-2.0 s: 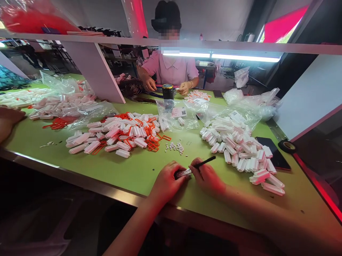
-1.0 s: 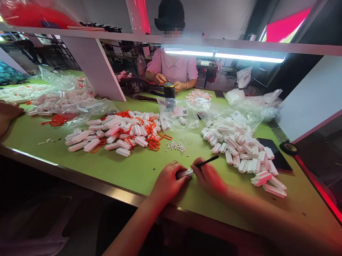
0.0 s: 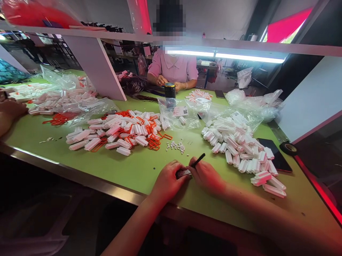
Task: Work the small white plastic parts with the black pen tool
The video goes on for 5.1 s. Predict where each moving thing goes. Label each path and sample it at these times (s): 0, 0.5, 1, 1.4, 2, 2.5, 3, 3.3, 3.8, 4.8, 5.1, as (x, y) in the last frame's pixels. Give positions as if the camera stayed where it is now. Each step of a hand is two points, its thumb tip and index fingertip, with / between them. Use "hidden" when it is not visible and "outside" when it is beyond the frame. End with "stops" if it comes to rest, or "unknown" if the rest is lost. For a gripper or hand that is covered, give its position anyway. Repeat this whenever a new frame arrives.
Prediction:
black pen tool: (197, 161) (207, 160) (208, 162) (206, 162) (192, 157) (206, 160) (204, 160) (200, 161) (205, 159) (202, 162) (203, 163)

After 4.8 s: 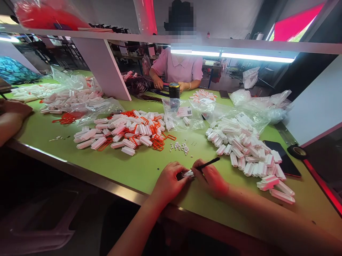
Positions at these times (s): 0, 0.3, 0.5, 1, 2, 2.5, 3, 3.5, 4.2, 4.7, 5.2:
black pen tool: (207, 164) (207, 165) (205, 165) (188, 166) (202, 162) (208, 159) (208, 159) (209, 163) (205, 164) (196, 165) (206, 159)
right hand: (194, 169)/(194, 173) (193, 170)/(194, 174) (192, 170)/(194, 174) (186, 171)/(188, 175) (192, 168)/(193, 172) (194, 166)/(195, 171) (195, 166)/(196, 172) (194, 168)/(194, 173) (192, 169)/(193, 173) (188, 168)/(190, 174) (192, 167)/(195, 172)

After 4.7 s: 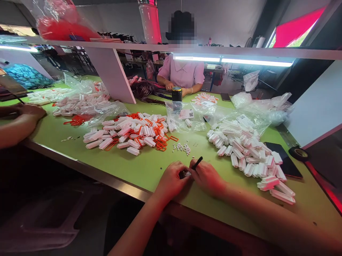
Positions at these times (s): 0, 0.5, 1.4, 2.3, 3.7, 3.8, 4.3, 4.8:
black pen tool: (197, 164) (207, 159) (207, 159) (207, 161) (209, 160) (208, 160) (204, 162) (208, 160)

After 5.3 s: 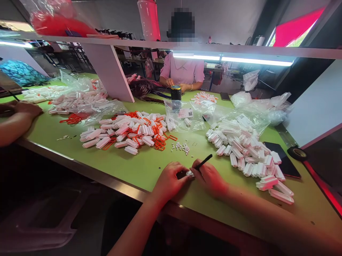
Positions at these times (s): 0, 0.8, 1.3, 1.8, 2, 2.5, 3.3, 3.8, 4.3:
black pen tool: (203, 162) (206, 164) (193, 165) (205, 164) (204, 164) (204, 163) (200, 165) (206, 163) (201, 164)

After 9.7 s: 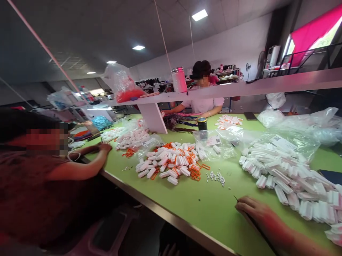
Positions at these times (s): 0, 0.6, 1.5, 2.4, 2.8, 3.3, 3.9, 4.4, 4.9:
black pen tool: (254, 226) (254, 220) (257, 226) (203, 193) (212, 176) (231, 199) (245, 189) (253, 183) (246, 183)
small white plastic part: hidden hidden (143, 160) (189, 193) (193, 193) (197, 195) (213, 188) (219, 187) (220, 188)
right hand: (240, 209)/(235, 213) (241, 206)/(235, 207) (242, 205)/(235, 207) (194, 184)/(191, 181) (203, 166)/(201, 168) (217, 185)/(213, 185) (229, 177)/(224, 177) (233, 178)/(235, 183) (229, 181)/(232, 189)

